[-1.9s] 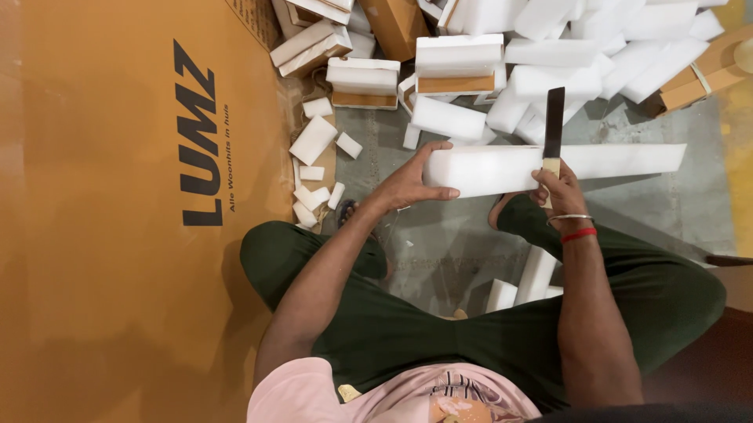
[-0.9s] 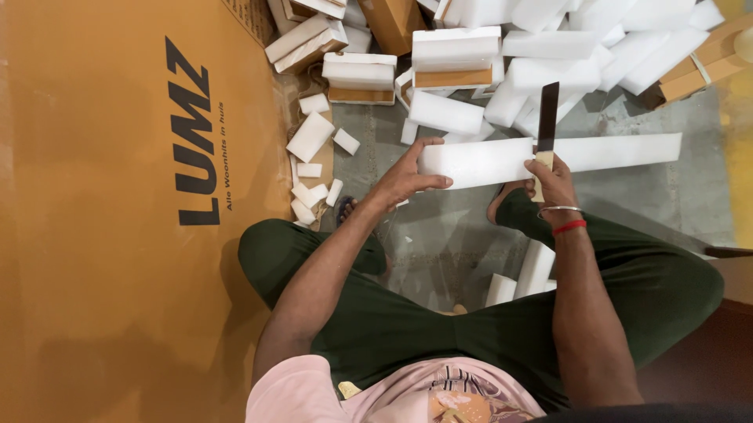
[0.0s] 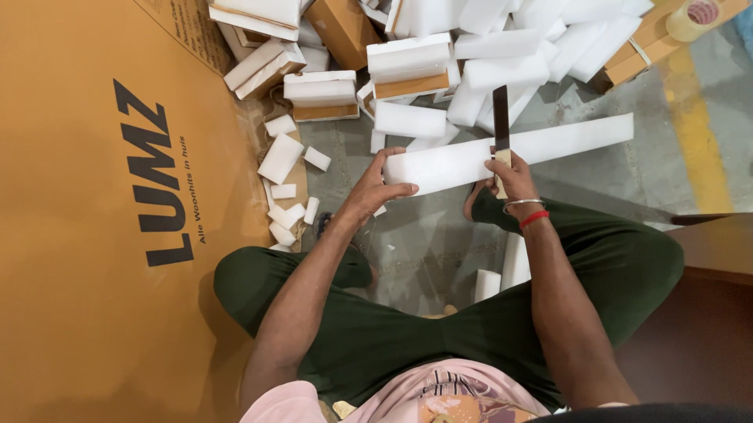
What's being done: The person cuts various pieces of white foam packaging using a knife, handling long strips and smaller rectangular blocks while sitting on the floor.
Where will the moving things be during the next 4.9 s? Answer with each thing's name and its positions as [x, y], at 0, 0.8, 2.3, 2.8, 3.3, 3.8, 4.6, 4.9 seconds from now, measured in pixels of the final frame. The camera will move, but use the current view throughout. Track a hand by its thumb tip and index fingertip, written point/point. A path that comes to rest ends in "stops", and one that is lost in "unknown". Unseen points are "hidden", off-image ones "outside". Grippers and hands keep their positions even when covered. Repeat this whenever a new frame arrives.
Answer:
knife with dark blade and pale handle: [502, 139] [482, 195] [471, 151] [468, 159] [464, 167] [460, 165] [435, 179] [418, 190]
white rectangular foam block: [439, 169] [445, 167] [400, 223] [403, 230] [401, 228] [390, 223] [361, 201] [359, 202]
long white foam strip: [518, 148] [516, 143] [507, 38] [515, 19] [518, 35] [501, 59] [508, 119] [502, 129]
left hand: [415, 189]/[404, 152] [423, 193]/[410, 151] [438, 202]/[428, 167] [436, 208]/[415, 169] [436, 209]/[418, 172] [425, 202]/[409, 169] [402, 207]/[391, 160] [399, 209]/[389, 165]
right hand: [488, 162]/[488, 151] [498, 162]/[489, 176] [432, 189]/[452, 160] [431, 196]/[448, 165] [430, 197]/[445, 166] [427, 192]/[442, 169] [442, 210]/[444, 197] [427, 223]/[431, 209]

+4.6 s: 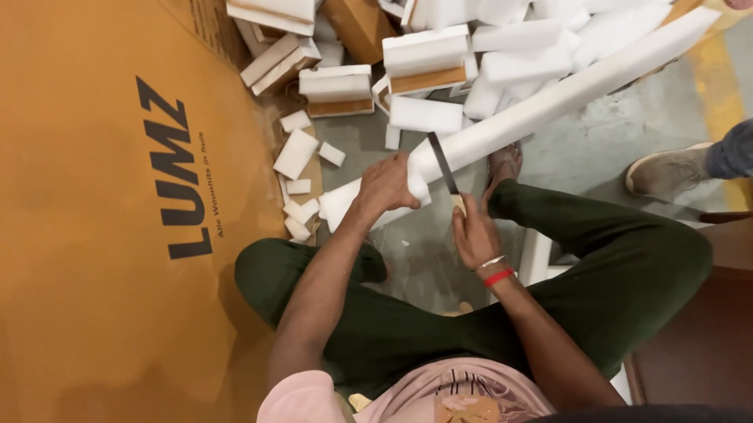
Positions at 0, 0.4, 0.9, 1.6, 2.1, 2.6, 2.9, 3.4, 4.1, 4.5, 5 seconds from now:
knife with dark blade and pale handle: [448, 179] [431, 190] [423, 201] [414, 214] [426, 194] [420, 186] [423, 206] [423, 219] [469, 162] [456, 167] hidden
white rectangular foam block: [374, 202] [373, 204] [363, 208] [349, 213] [372, 219] [378, 223] [375, 220] [374, 224] [394, 212] [398, 227] [383, 212]
long white foam strip: [524, 115] [511, 123] [575, 144] [512, 152] [483, 145] [488, 153] [485, 156] [512, 161] [539, 148] stops
short white foam piece: hidden hidden hidden hidden hidden hidden hidden hidden [381, 213] [433, 195] [484, 4]
left hand: [415, 208]/[404, 161] [413, 210]/[402, 165] [450, 219]/[449, 186] [409, 210]/[394, 182] [409, 213]/[402, 180] [414, 215]/[406, 183] [413, 216]/[402, 184] [411, 225]/[402, 192] [416, 207]/[403, 160] [414, 216]/[417, 172] [400, 210]/[393, 181]
right hand: [456, 211]/[458, 197] [441, 223]/[445, 209] [407, 237]/[409, 220] [422, 246]/[424, 240] [435, 232]/[443, 224] [432, 223]/[440, 216] [435, 237]/[441, 229] [432, 242]/[435, 237] [452, 201]/[460, 187] [437, 204]/[448, 185] [471, 81]/[516, 27]

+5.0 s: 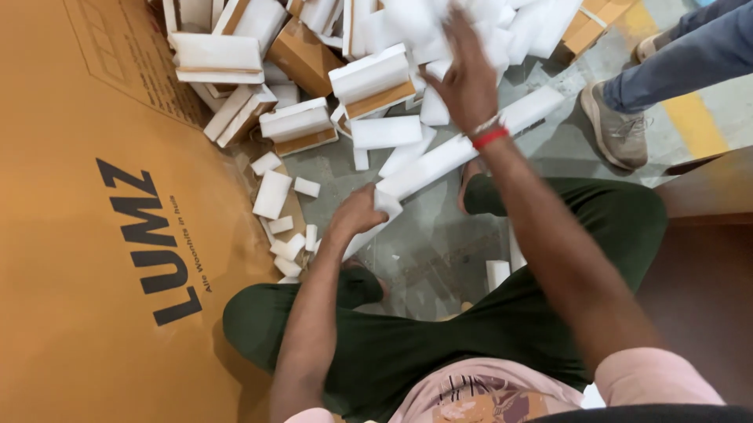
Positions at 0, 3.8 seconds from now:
white rectangular foam block: [369, 223] [420, 165]
long white foam strip: [465, 146] [520, 136]
left hand: [385, 218]/[373, 192] [381, 156]/[377, 171]
right hand: [420, 86]/[446, 32] [493, 161]/[499, 137]

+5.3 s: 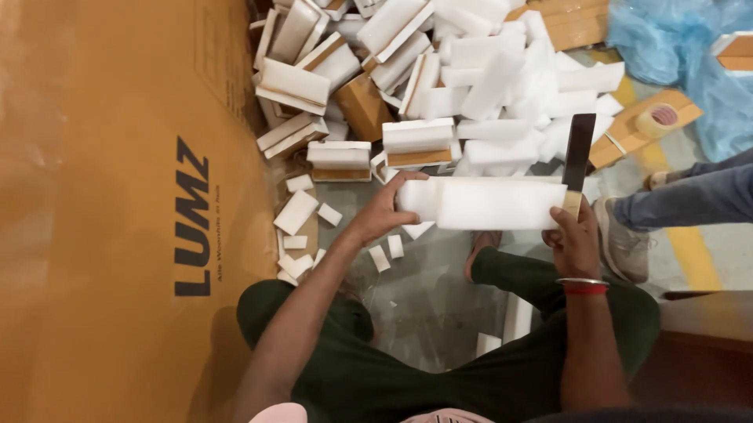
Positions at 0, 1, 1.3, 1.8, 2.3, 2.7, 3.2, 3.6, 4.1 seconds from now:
knife with dark blade and pale handle: [576, 174] [561, 173] [560, 173] [557, 176] [573, 180] [574, 179] [585, 182] [585, 206] [590, 201]
white rectangular foam block: [494, 204] [487, 211] [486, 211] [482, 213] [483, 218] [484, 217] [481, 216] [484, 220] [468, 222]
long white foam strip: [482, 183] [536, 182] [535, 182] [546, 175] [565, 167] [568, 165] [574, 160] [601, 156] [596, 161]
left hand: [416, 216]/[425, 179] [455, 240]/[452, 189] [453, 238]/[451, 189] [452, 240]/[449, 195] [444, 248]/[445, 202] [442, 250]/[445, 203] [440, 249]/[440, 205] [437, 250]/[434, 204] [428, 251]/[422, 203]
right hand: [555, 210]/[558, 197] [544, 208]/[543, 195] [542, 209]/[541, 194] [540, 209]/[538, 194] [544, 213]/[548, 190] [543, 215]/[549, 193] [539, 212]/[556, 195] [550, 210]/[549, 188] [533, 208]/[535, 194]

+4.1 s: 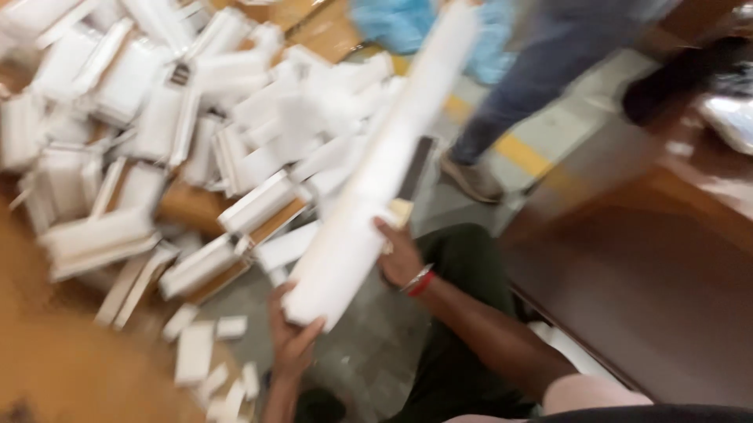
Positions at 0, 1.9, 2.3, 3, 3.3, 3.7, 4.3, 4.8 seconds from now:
knife with dark blade and pale handle: [408, 188] [346, 238] [348, 237] [346, 238] [346, 239] [346, 242] [341, 248] [373, 223]
white rectangular foam block: [337, 270] hidden hidden [314, 317] [313, 316] [313, 316] [312, 319] [293, 339]
long white foam strip: [388, 159] hidden hidden [296, 176] [296, 177] [298, 176] [298, 176] [317, 205]
right hand: [375, 224]/[371, 209] [336, 290]/[331, 252] [334, 282]/[332, 250] [332, 269]/[335, 260] [332, 271]/[335, 261] [331, 270]/[334, 260] [326, 270]/[329, 260] [374, 264]/[377, 249]

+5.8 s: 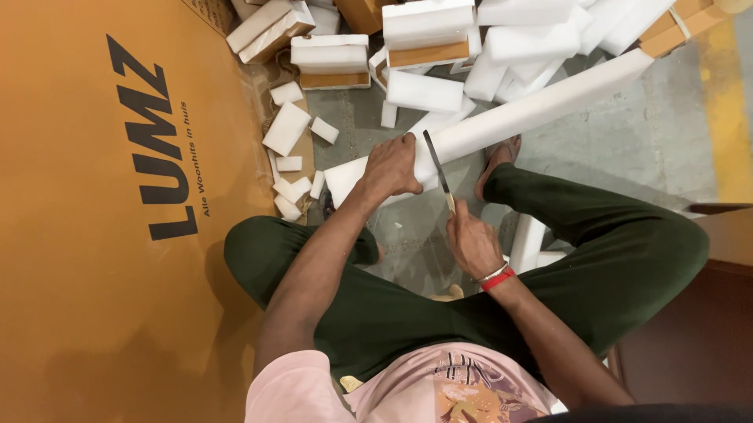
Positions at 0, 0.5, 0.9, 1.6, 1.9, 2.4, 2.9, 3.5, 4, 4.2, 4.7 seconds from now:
knife with dark blade and pale handle: [441, 176] [436, 177] [434, 174] [432, 194] [431, 199] [433, 211] [453, 188] [487, 151] [473, 149] [503, 66] [451, 106]
white rectangular foam block: [381, 188] [381, 192] [383, 196] [382, 203] [383, 206] [382, 206] [385, 208] [413, 194] [397, 199] [389, 194] [407, 182]
long white foam strip: [494, 125] [498, 132] [499, 138] [498, 158] [499, 159] [502, 161] [519, 129] [519, 129] [519, 129] [519, 129] [485, 143]
short white foam piece: hidden hidden hidden hidden hidden hidden [368, 201] [405, 198] [440, 212] [474, 99] hidden
left hand: [416, 191]/[409, 147] [413, 192]/[412, 154] [416, 196]/[414, 162] [412, 211]/[411, 176] [413, 214]/[412, 178] [413, 217]/[409, 181] [416, 219]/[412, 179] [434, 187]/[422, 140] [423, 193]/[426, 165] [412, 192]/[409, 164] [434, 178]/[426, 150]
right hand: [450, 217]/[457, 209] [445, 219]/[453, 214] [444, 213]/[451, 208] [442, 228]/[449, 225] [439, 219]/[440, 215] [443, 236]/[446, 233] [434, 222]/[434, 220] [461, 182]/[472, 168] [454, 185]/[463, 171] [475, 115]/[498, 92] [445, 155]/[451, 127]

